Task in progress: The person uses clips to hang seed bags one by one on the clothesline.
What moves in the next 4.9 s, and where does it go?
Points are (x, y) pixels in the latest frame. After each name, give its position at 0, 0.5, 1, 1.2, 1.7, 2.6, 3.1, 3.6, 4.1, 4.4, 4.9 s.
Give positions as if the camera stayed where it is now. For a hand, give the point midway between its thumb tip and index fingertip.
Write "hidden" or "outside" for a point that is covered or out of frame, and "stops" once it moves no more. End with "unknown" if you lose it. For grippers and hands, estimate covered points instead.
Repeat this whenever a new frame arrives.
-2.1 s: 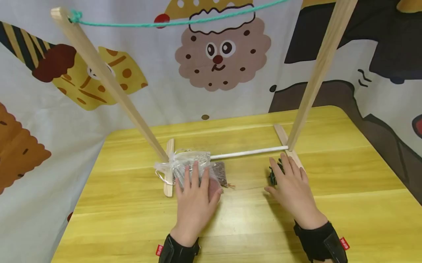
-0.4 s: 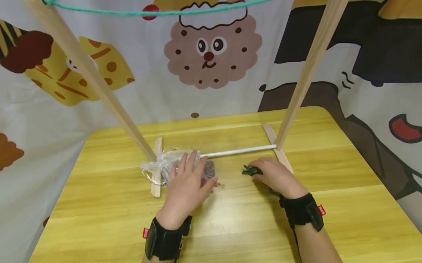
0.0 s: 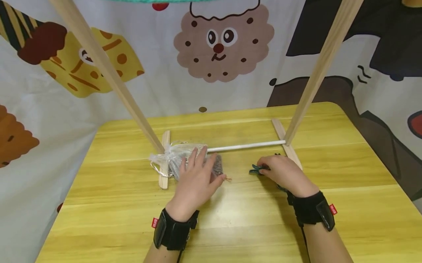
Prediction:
green plastic clip: (258, 170) (244, 178) (238, 176) (236, 175) (228, 165) stops
left hand: (223, 167) (236, 175) (247, 174) (241, 169) (231, 164) (230, 163) (230, 164) (228, 162) (229, 163) (230, 162) (220, 155)
right hand: (260, 171) (244, 176) (239, 168) (235, 166) (238, 165) (236, 162) (236, 167) (236, 172) (238, 176) stops

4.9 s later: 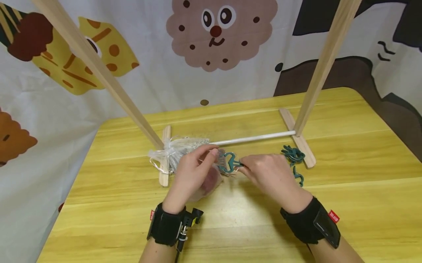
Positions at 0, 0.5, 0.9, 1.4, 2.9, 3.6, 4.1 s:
green plastic clip: (231, 163) (234, 161) (234, 160) (234, 160) (237, 157) (241, 105) (237, 37)
mesh bag of dark gray seeds: (186, 178) (186, 178) (186, 178) (189, 177) (177, 168) (158, 160) (125, 133)
left hand: (220, 150) (175, 141) (167, 145) (174, 153) (174, 142) (162, 121) (146, 74)
right hand: (243, 169) (246, 167) (246, 167) (247, 167) (253, 168) (272, 116) (277, 47)

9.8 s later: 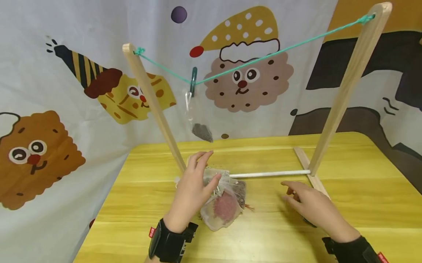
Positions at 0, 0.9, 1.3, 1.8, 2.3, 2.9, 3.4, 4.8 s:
green plastic clip: (311, 219) (307, 214) (309, 216) (303, 214) (271, 195) (253, 183) (254, 189) (256, 188)
left hand: (218, 163) (226, 176) (229, 176) (241, 181) (250, 191) (249, 193) (247, 190) (251, 191)
right hand: (284, 192) (303, 220) (305, 220) (301, 214) (267, 190) (250, 182) (253, 190) (267, 194)

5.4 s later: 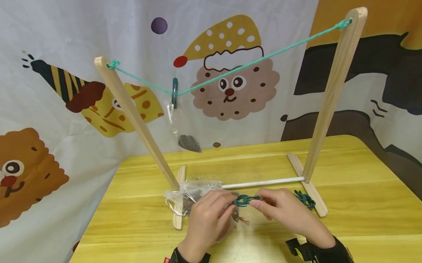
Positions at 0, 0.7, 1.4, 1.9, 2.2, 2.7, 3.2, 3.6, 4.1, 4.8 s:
green plastic clip: (244, 200) (243, 200) (248, 195) (248, 195) (247, 195) (246, 197) (247, 196) (248, 195) (250, 192) (259, 164)
mesh bag of brown seeds: (230, 201) (230, 201) (230, 201) (230, 201) (230, 201) (230, 203) (231, 206) (231, 209) (227, 211) (215, 181)
left hand: (239, 203) (239, 202) (228, 197) (217, 197) (216, 199) (217, 203) (219, 205) (223, 202) (221, 198) (209, 159)
right hand: (257, 206) (262, 209) (265, 204) (264, 203) (262, 202) (260, 202) (261, 202) (262, 202) (267, 201) (277, 176)

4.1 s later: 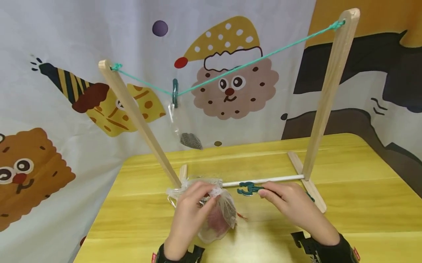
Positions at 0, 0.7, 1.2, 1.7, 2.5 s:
green plastic clip: (249, 188) (256, 162) (252, 128) (242, 92) (205, 74)
mesh bag of brown seeds: (226, 207) (213, 175) (204, 149) (206, 134) (200, 123)
left hand: (220, 194) (207, 157) (200, 122) (202, 101) (194, 93)
right hand: (265, 198) (274, 173) (281, 139) (271, 97) (227, 72)

